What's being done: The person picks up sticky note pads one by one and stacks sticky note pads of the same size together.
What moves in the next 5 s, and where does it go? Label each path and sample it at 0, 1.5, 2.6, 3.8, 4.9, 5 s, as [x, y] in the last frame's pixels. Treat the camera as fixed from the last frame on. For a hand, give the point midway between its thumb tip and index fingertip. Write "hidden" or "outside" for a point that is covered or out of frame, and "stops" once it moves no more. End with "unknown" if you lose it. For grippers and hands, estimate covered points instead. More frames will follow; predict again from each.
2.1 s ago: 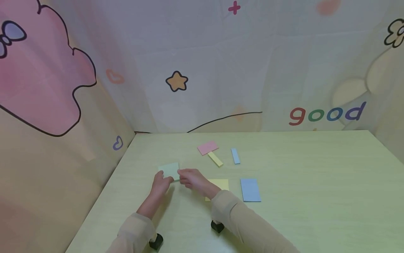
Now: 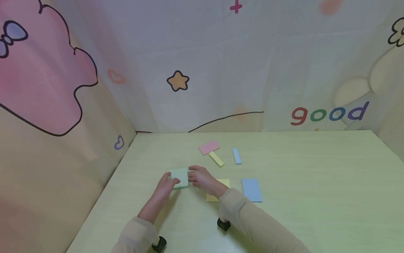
green square sticky note pad: [179, 179] [183, 182] [180, 184] stops
left hand: [177, 173] [180, 180] [173, 174] [174, 178] [175, 188] [175, 189]
right hand: [190, 168] [191, 170] [190, 179] stops

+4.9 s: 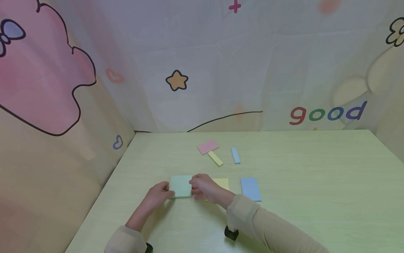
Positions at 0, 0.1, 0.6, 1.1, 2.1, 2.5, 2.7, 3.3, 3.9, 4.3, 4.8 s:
green square sticky note pad: [181, 186] [181, 186] [180, 187] [180, 187] [181, 186] [182, 186] [182, 186] [182, 186] [185, 183] [190, 186] [198, 190]
left hand: [174, 188] [174, 189] [173, 182] [176, 181] [179, 183] [179, 184] [178, 185] [178, 184] [182, 181] [187, 182] [193, 185]
right hand: [192, 178] [192, 178] [196, 183] [201, 192] [206, 198] [207, 198] [207, 198] [207, 198] [209, 199] [211, 203] [219, 188]

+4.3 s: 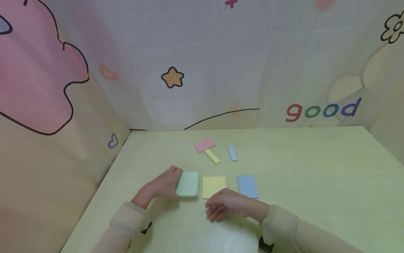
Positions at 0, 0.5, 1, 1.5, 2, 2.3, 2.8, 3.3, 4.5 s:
green square sticky note pad: [187, 184] [194, 189] [199, 191] [202, 194] [206, 196] [207, 196] [209, 194] [210, 193] [211, 191]
left hand: [183, 181] [190, 184] [193, 186] [197, 186] [200, 188] [201, 188] [204, 185] [207, 183] [207, 179]
right hand: [208, 201] [216, 186] [220, 177] [220, 178] [220, 180] [223, 182] stops

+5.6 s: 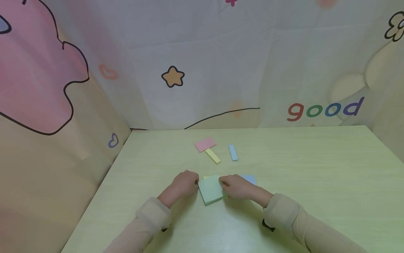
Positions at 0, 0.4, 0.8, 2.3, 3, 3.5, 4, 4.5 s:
left hand: [198, 181] [195, 179] [198, 186] [204, 182] [205, 183] [207, 185] stops
right hand: [224, 183] [223, 180] [226, 172] [226, 172] [228, 174] [228, 179] stops

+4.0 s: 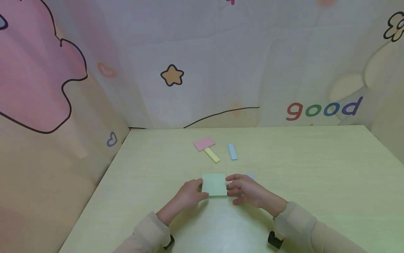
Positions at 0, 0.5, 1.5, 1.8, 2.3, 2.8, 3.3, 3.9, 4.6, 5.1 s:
left hand: [207, 188] [207, 186] [208, 173] [208, 173] unknown
right hand: [227, 179] [227, 179] [225, 171] [226, 171] [230, 163] [232, 157] [229, 158] [230, 163] [233, 151] [236, 149]

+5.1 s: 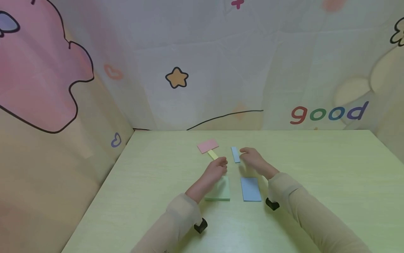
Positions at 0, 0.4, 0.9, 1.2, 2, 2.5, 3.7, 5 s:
narrow light blue sticky note pad: [235, 155] [235, 155] [235, 155] [236, 155] [236, 156] [237, 159] [241, 162] [254, 167]
left hand: [226, 160] [231, 157] [232, 157] [233, 157] [233, 159] [232, 159] [235, 157] [248, 161]
right hand: [239, 152] [241, 151] [240, 152] [240, 152] [240, 153] [242, 155] [242, 149] [252, 155]

